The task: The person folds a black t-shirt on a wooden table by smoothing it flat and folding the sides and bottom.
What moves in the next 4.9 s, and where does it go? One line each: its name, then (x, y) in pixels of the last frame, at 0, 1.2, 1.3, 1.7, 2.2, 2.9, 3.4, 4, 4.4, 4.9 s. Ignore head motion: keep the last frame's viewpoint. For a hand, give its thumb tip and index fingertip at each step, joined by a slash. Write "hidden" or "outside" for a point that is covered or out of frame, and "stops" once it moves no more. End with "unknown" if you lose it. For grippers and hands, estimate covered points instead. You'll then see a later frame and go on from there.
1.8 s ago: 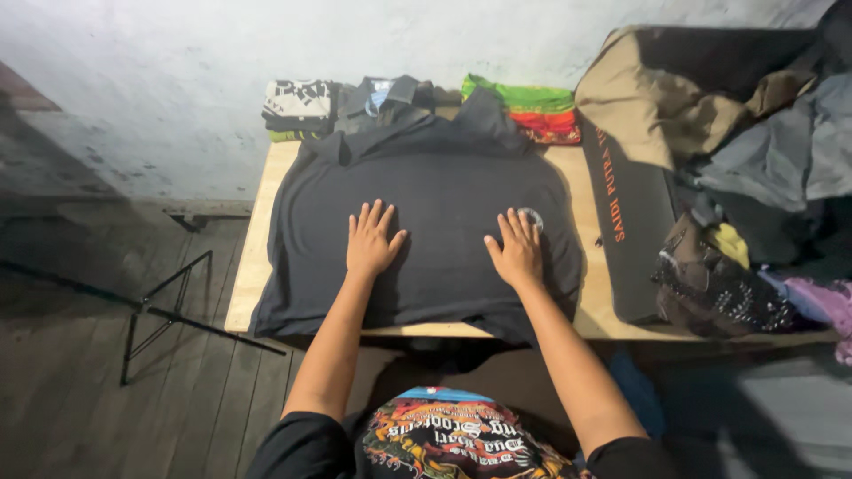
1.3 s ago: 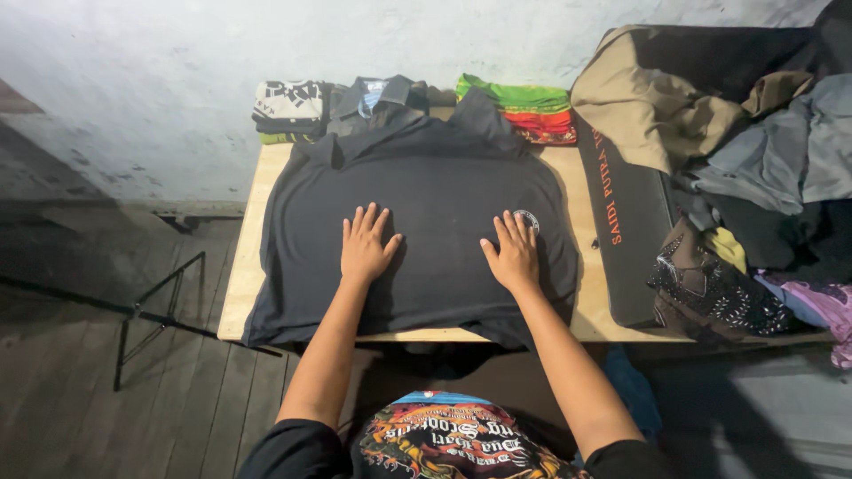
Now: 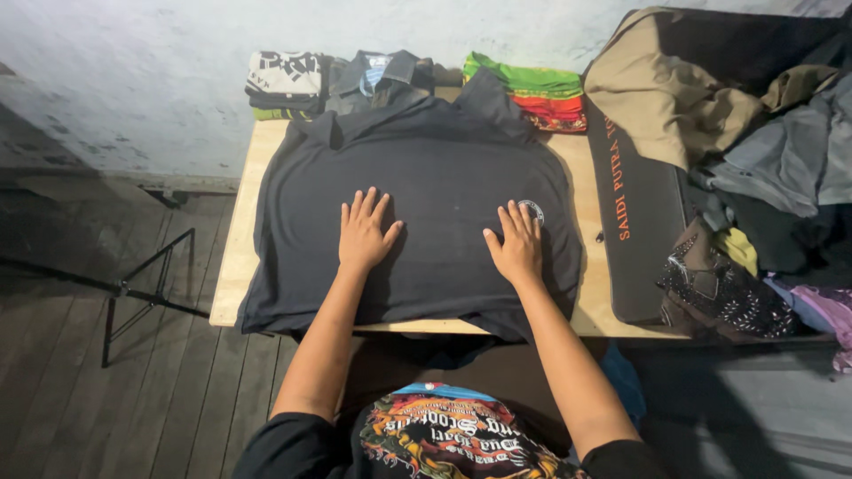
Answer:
black t-shirt with white print: (418, 216) (418, 216) (418, 216) (418, 216) (415, 216) (415, 197) (416, 176) stops
left hand: (400, 223)/(384, 194) (344, 229)/(325, 205) (403, 247)/(390, 217) (368, 263)/(355, 225) (306, 311)/(303, 293) (292, 264)/(297, 246) (305, 247)/(291, 204) (274, 200)/(258, 205) (262, 208)/(249, 210) (345, 233)/(336, 229)
right hand: (488, 232)/(503, 209) (498, 233)/(514, 210) (458, 246)/(467, 218) (513, 265)/(526, 235) (540, 307)/(567, 316) (563, 269)/(565, 254) (553, 232)/(565, 220) (552, 239)/(561, 225) (564, 248)/(569, 231) (531, 250)/(553, 243)

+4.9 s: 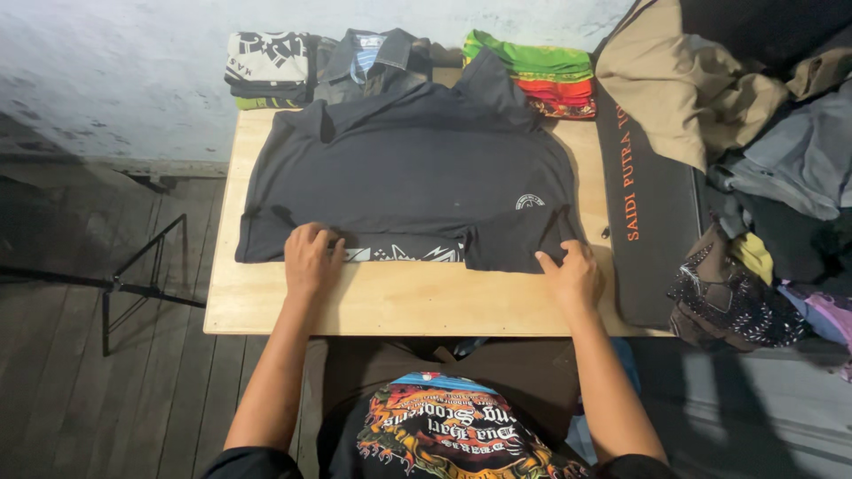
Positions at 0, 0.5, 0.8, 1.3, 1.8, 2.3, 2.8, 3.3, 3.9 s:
left hand: (342, 243)/(333, 239) (340, 246)/(332, 216) (347, 238)/(344, 217) (352, 243)/(329, 206) (351, 245)/(328, 207) (349, 240)/(323, 210) (307, 245)/(286, 211) (360, 235)/(343, 204) (365, 238)/(347, 207)
right hand: (540, 255)/(563, 247) (564, 209)/(554, 198) (533, 227)/(539, 197) (558, 245)/(573, 228) (573, 260)/(570, 251) (545, 248)/(548, 234) (489, 235)/(499, 202) stops

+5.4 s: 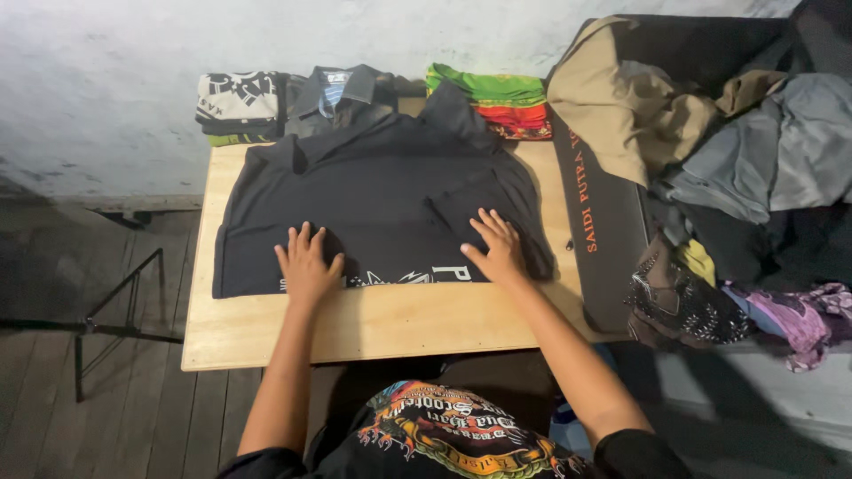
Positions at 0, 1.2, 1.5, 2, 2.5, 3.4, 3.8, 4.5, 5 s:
left hand: (342, 255)/(322, 229) (433, 268)/(438, 260) (439, 269)/(438, 261) (434, 255)/(433, 239) (342, 240)/(331, 208) (244, 221)/(241, 212) (268, 252)/(254, 231) (224, 271)/(199, 268) (222, 277)/(207, 282)
right hand: (468, 244)/(476, 220) (534, 258)/(534, 255) (512, 268)/(522, 259) (492, 246)/(497, 228) (474, 250)/(485, 224) (504, 226)/(502, 219) (520, 256)/(528, 243) (533, 271)/(541, 256) (541, 277)/(542, 258)

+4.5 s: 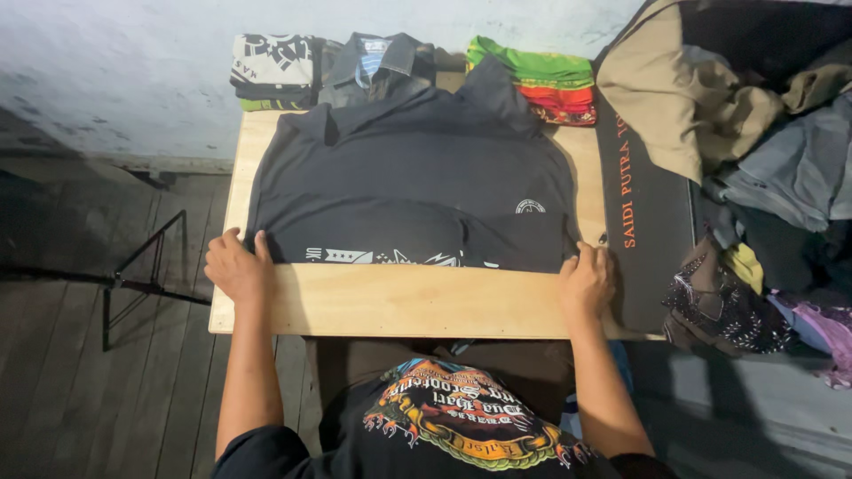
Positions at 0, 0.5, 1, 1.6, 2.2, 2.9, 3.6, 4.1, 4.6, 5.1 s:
black t-shirt with white print: (413, 177) (416, 176) (419, 205) (414, 203) (413, 202) (421, 202) (416, 238) (419, 238) (421, 230) (412, 232)
left hand: (260, 235)/(236, 231) (257, 240)/(243, 244) (317, 213)/(300, 204) (320, 144)/(312, 143) (324, 150)/(322, 144) (319, 144)/(317, 140) (305, 212)/(306, 203) (306, 231)/(305, 214) (369, 209)/(347, 181) (328, 206)/(301, 186)
right hand: (571, 255)/(580, 241) (576, 262)/(580, 243) (548, 216)/(548, 197) (504, 142)/(522, 138) (488, 146)/(497, 129) (557, 122)/(553, 124) (541, 213)/(557, 203) (585, 211)/(588, 213) (567, 169)/(578, 172) (520, 209)/(527, 192)

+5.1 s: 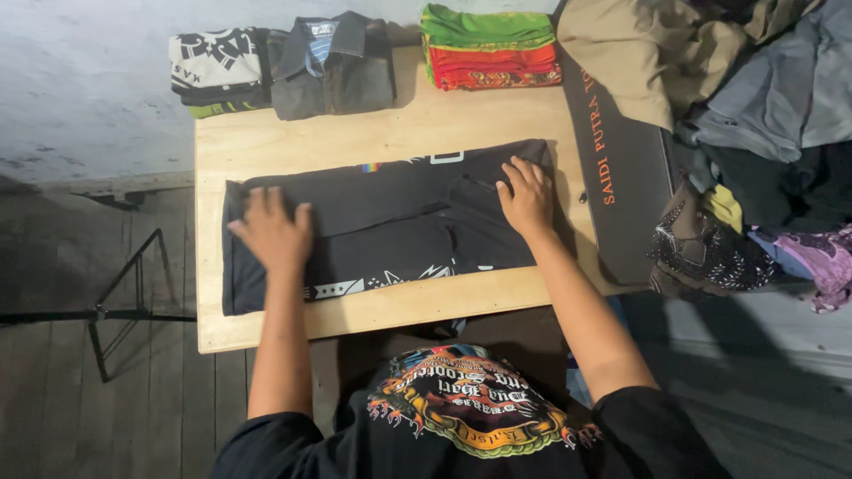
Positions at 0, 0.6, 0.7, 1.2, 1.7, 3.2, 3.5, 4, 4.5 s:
left hand: (304, 209)/(273, 192) (452, 420)/(485, 376) outside outside (300, 215)/(273, 192) (441, 190)/(434, 180) (444, 191)/(433, 185) (455, 202)/(450, 180) (456, 204)/(449, 178)
right hand: (500, 184)/(505, 166) (502, 186)/(506, 169) (502, 188)/(506, 172) (504, 187)/(507, 171) (519, 205)/(528, 192) (510, 158)/(516, 149) (521, 151)/(534, 139) (522, 182)/(531, 186) (498, 178)/(510, 157)

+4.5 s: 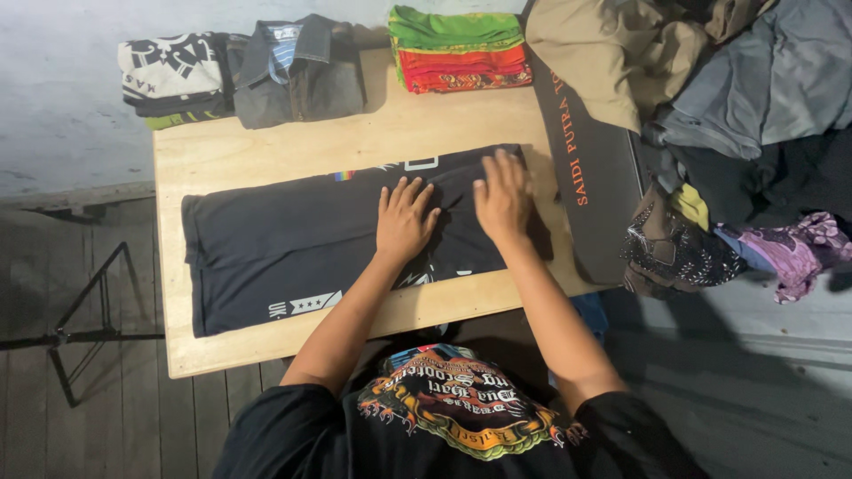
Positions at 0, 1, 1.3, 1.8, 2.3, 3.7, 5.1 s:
black t-shirt with white print: (363, 237) (363, 237) (368, 240) (405, 229) (456, 212) stops
left hand: (438, 210)/(429, 184) (221, 228)/(177, 217) (221, 258)/(192, 256) (290, 218)/(269, 198) (513, 244)/(515, 205) (393, 172)/(388, 163) (413, 206)/(405, 169)
right hand: (478, 183)/(488, 161) (457, 202)/(466, 172) (456, 201)/(466, 172) (494, 184)/(492, 170) (509, 188)/(513, 193) (477, 185)/(485, 157) (485, 171)/(494, 140)

